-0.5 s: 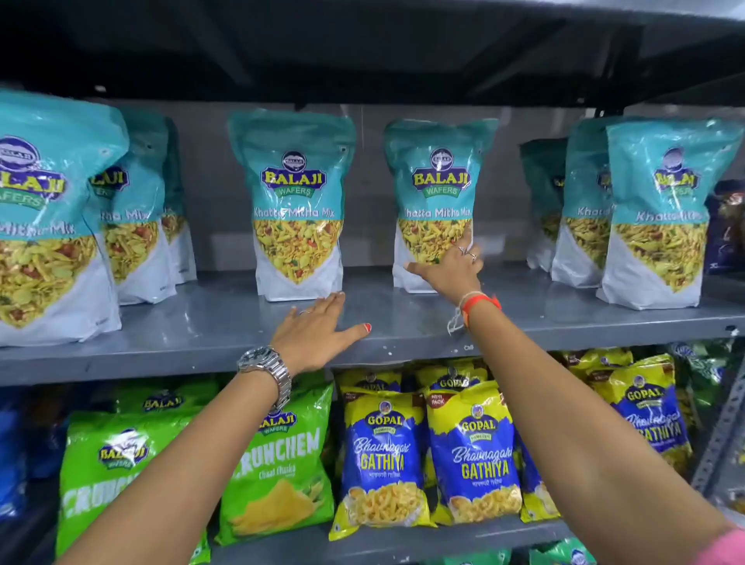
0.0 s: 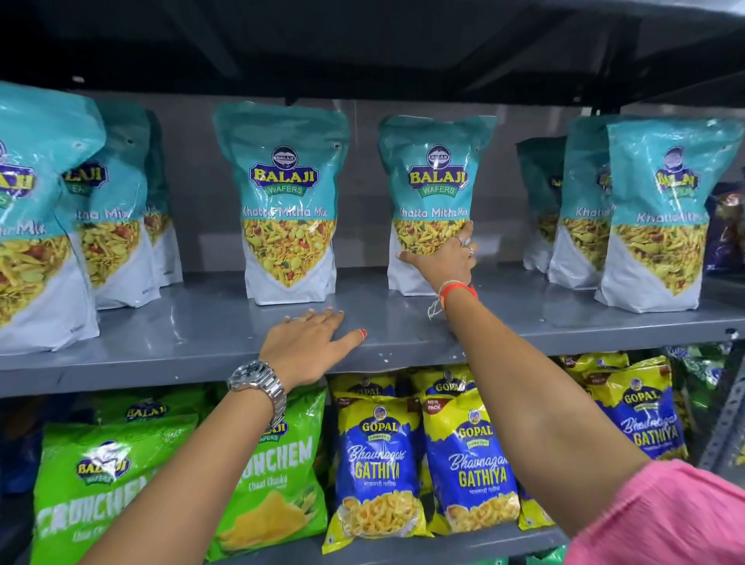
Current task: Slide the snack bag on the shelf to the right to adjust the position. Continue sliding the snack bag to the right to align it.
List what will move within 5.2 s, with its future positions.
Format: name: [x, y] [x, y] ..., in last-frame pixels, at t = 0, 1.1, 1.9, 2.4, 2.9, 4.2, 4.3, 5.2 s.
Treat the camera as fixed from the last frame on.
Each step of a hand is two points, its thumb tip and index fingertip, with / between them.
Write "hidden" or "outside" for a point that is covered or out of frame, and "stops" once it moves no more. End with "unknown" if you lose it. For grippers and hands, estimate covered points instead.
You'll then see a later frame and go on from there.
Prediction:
teal Balaji Khatta Mitha snack bag: [434, 204] [459, 211] stops
teal Balaji Khatta Mitha snack bag: [285, 205] [285, 205] [285, 205] [285, 205] [284, 205] [261, 218] stops
left hand: [363, 332]/[344, 305] [366, 335]/[346, 310] [359, 336]/[339, 313] [233, 345]/[215, 318] [201, 345]/[187, 320] [194, 346]/[185, 321] [194, 347]/[187, 320] [200, 340]/[184, 322]
right hand: [399, 251]/[472, 223] [424, 272]/[502, 237] [425, 241]/[497, 199] [272, 254]/[338, 222] [248, 271]/[330, 229] [206, 299]/[334, 242] [201, 294]/[333, 242] [216, 297]/[321, 242]

